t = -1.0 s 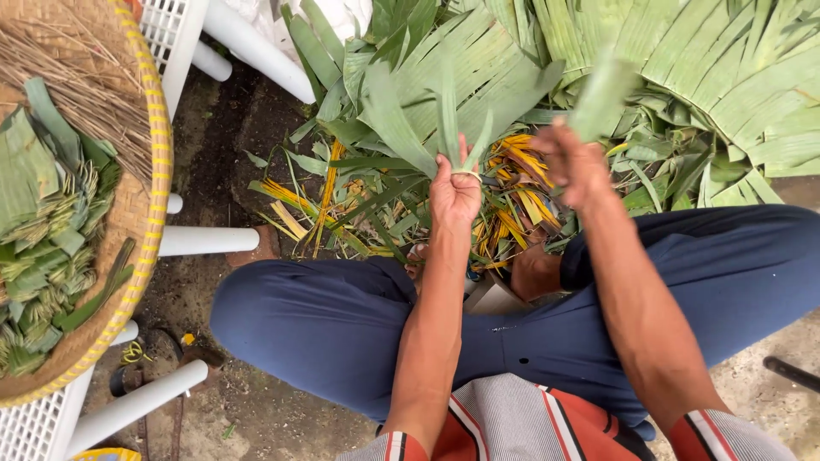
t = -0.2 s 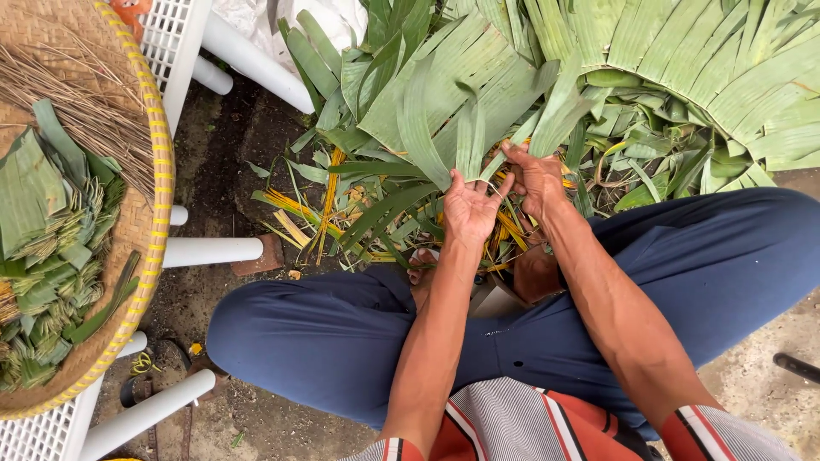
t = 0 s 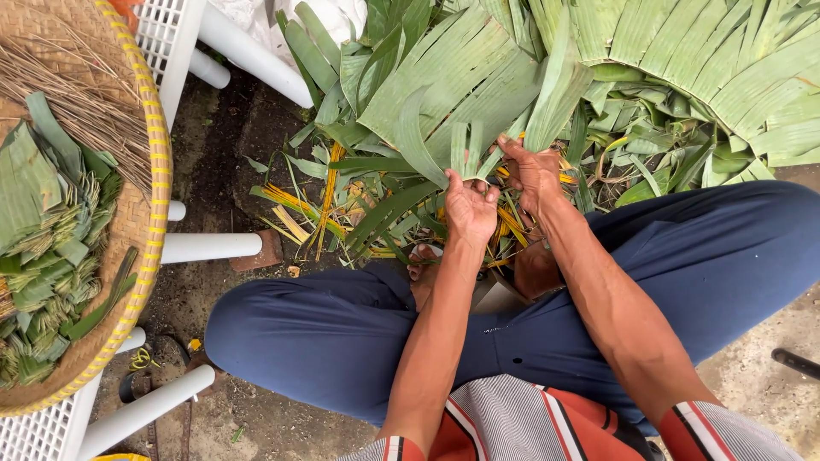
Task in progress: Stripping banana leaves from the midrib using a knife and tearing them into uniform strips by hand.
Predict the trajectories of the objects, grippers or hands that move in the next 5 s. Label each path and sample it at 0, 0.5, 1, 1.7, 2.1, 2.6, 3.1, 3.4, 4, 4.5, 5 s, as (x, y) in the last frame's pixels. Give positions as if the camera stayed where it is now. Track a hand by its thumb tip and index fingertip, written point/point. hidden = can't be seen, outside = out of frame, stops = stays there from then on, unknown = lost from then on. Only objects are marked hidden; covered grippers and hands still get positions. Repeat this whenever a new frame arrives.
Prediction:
banana leaf section: (446, 143) (419, 143) (438, 147) (438, 149) (451, 151) (434, 145) (442, 146) (442, 150) (460, 148) (437, 143) (457, 143)
bunch of banana leaf strips: (555, 100) (600, 112) (566, 110) (538, 110) (559, 113) (584, 113) (547, 118) (540, 120) (539, 103) (642, 114) (576, 120)
left hand: (436, 163)/(466, 164) (419, 171)/(448, 177) (428, 170)/(464, 168) (438, 168)/(467, 174) (451, 157)/(477, 173) (436, 162)/(468, 179) (452, 170)/(480, 186) (451, 171)/(477, 189) (442, 167)/(463, 195) (424, 164)/(433, 187) (461, 167)/(462, 168)
right hand: (499, 137)/(508, 156) (555, 112)/(556, 126) (515, 141)/(505, 138) (494, 133)/(493, 151) (506, 130)/(514, 143) (547, 119)/(539, 128) (523, 130)/(510, 142) (501, 140)/(496, 160) (493, 142)/(506, 158) (614, 92)/(609, 110) (542, 141)/(538, 129)

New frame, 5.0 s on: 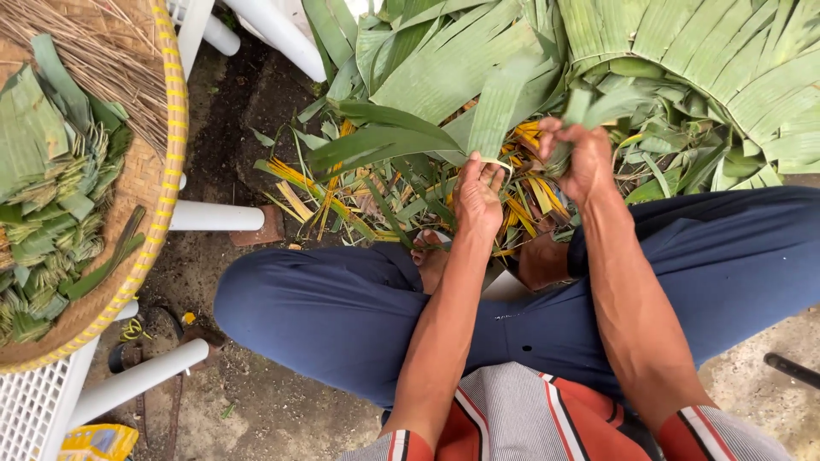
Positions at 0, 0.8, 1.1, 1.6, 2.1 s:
banana leaf section: (471, 128) (483, 129) (489, 128) (502, 123) (505, 123)
bunch of banana leaf strips: (600, 109) (592, 101) (583, 97) stops
left hand: (474, 154)/(476, 155) (502, 152)/(506, 141) (497, 152)/(499, 144) (499, 150)/(499, 144) (503, 150)/(503, 142)
right hand: (562, 129)/(558, 117) (539, 142)/(547, 132) stops

